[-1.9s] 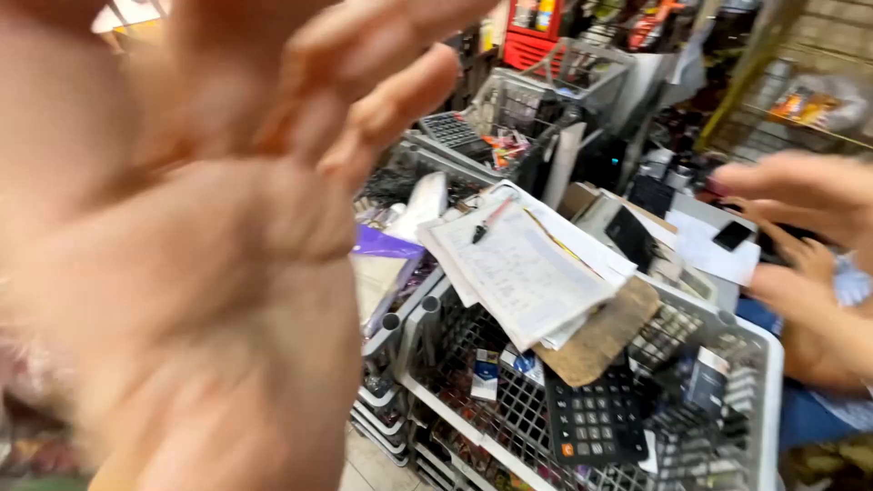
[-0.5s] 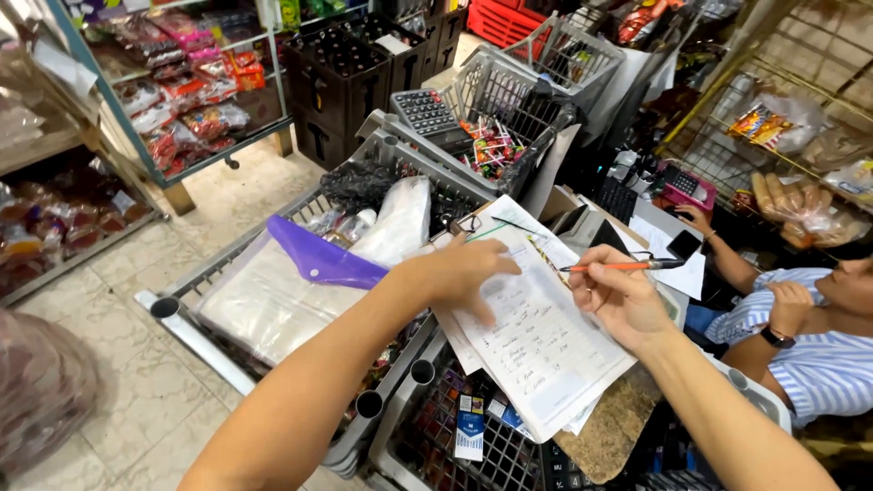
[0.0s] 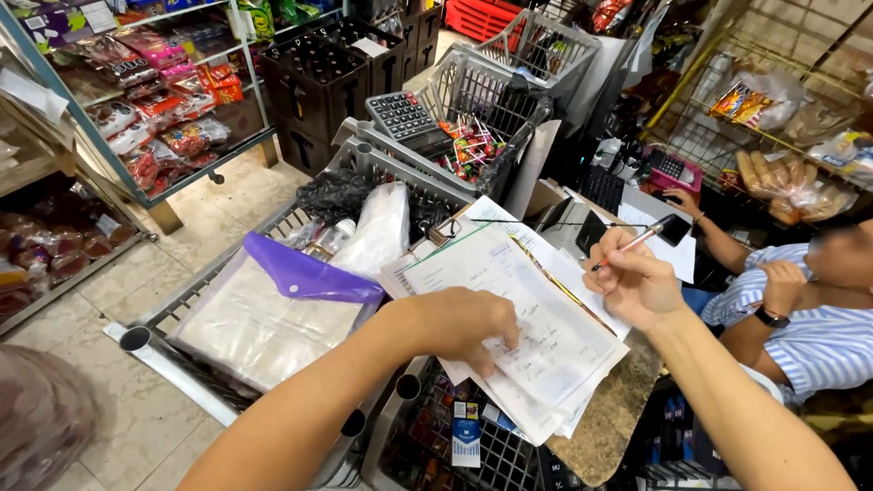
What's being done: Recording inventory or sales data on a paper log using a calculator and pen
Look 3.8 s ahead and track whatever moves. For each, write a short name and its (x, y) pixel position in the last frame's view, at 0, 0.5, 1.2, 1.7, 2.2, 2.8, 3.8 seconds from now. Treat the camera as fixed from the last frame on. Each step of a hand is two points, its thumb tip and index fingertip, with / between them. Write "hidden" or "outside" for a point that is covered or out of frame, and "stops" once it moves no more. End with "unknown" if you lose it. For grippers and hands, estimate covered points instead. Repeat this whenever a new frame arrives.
orange pen with black cap: (633, 243) (635, 235) (610, 269) hidden hidden (585, 262) (584, 274)
handwritten paper log sheet: (527, 325) (531, 274) (506, 244) (525, 254) (512, 330) stops
left hand: (487, 373)/(512, 354) (495, 288)/(487, 288) (455, 243)/(456, 241) (459, 269)/(464, 263) unknown
right hand: (610, 254)/(609, 252) (616, 243)/(611, 243) (576, 272)/(544, 265) (580, 277)/(554, 288) (496, 186)/(488, 192) (538, 263)/(540, 257) (534, 280)/(538, 279)

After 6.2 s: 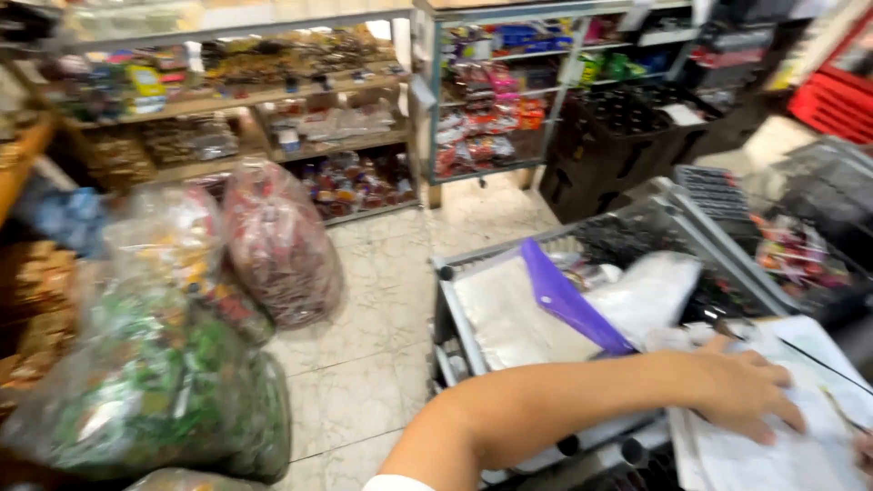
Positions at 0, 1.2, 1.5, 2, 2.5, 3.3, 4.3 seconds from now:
left hand: (773, 445)/(804, 435) (755, 448)/(787, 443) (750, 440)/(782, 433) (762, 447)/(786, 436) (762, 446)/(788, 440) (769, 449)/(797, 442) (772, 450)/(797, 442)

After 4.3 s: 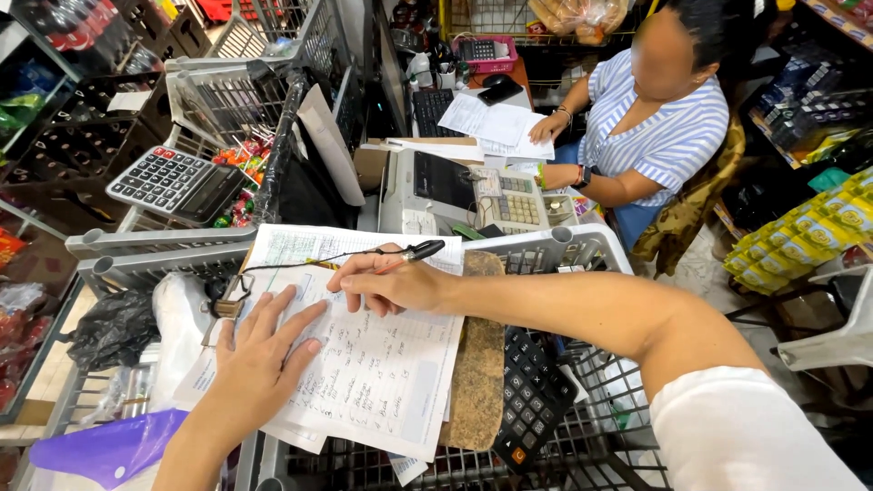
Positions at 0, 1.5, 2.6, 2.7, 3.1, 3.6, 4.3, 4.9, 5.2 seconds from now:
orange pen with black cap: (391, 262) (393, 261) (392, 275) (391, 274) (386, 273) (392, 276) (392, 272) (408, 241) (403, 246)
left hand: (315, 344)/(324, 311) (315, 344)/(324, 311) (321, 350)/(324, 311) (320, 351)/(323, 311) (317, 353)/(319, 315) (323, 356)/(321, 321) (335, 341)/(324, 305) stops
right hand: (344, 282)/(332, 294) (343, 282)/(333, 294) (344, 282)/(324, 292) (346, 272)/(321, 285) (343, 278)/(325, 298) (344, 282)/(332, 307) (346, 268)/(327, 306) (371, 231)/(341, 236) (366, 234)/(353, 277)

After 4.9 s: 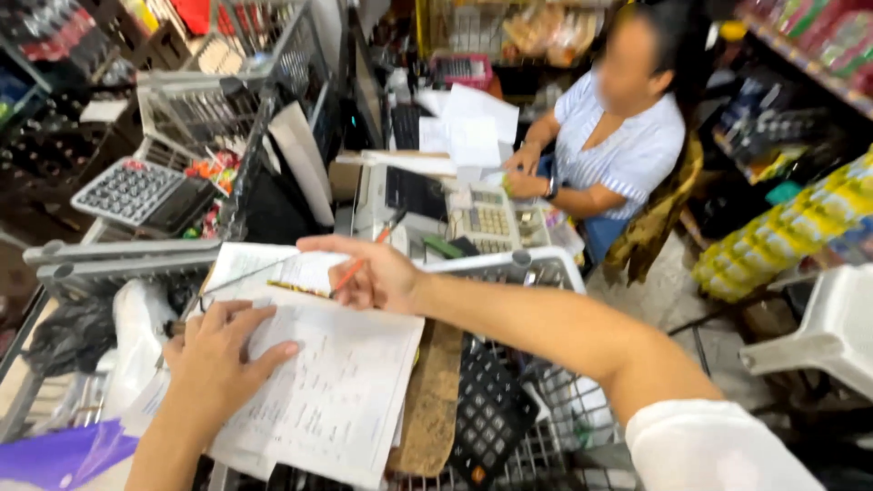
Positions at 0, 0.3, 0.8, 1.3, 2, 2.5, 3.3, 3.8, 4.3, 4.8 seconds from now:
orange pen with black cap: (366, 256) (360, 261) (352, 277) (351, 296) (365, 271) (341, 265) (337, 266) (346, 278) stops
left hand: (295, 349)/(274, 313) (295, 348)/(275, 311) (296, 351)/(275, 313) (295, 351)/(271, 311) (272, 338)/(266, 320) (286, 343)/(265, 322) (283, 347)/(259, 323) (280, 352)/(268, 329) (279, 348)/(278, 327) (280, 344)/(277, 326)
right hand: (328, 247)/(300, 251) (322, 250)/(309, 292) (311, 312)/(301, 326) (308, 326)/(303, 332) (324, 295)/(322, 291) (303, 300)/(305, 292) (301, 260)/(287, 277) (305, 305)/(305, 294) stops

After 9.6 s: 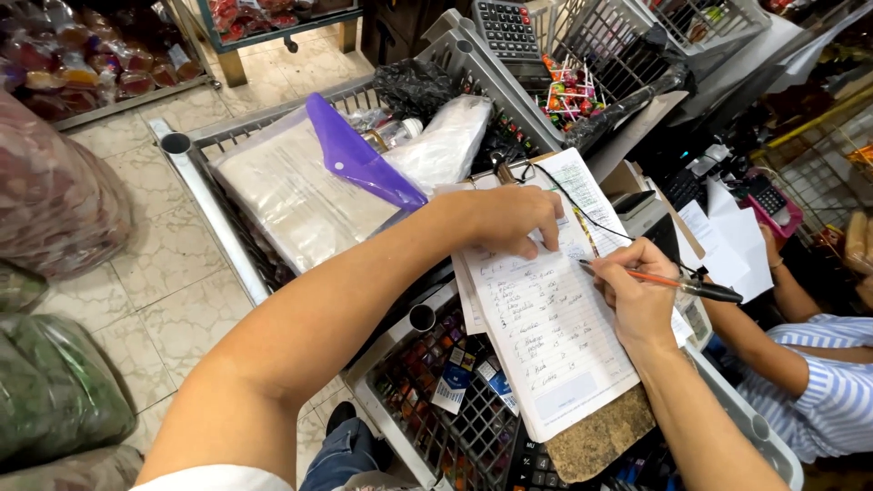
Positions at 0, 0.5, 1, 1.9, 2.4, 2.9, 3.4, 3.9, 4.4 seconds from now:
left hand: (535, 254)/(558, 251) (527, 238)/(542, 233) (527, 242)/(541, 230) (528, 260)/(546, 230) (532, 266)/(555, 238) stops

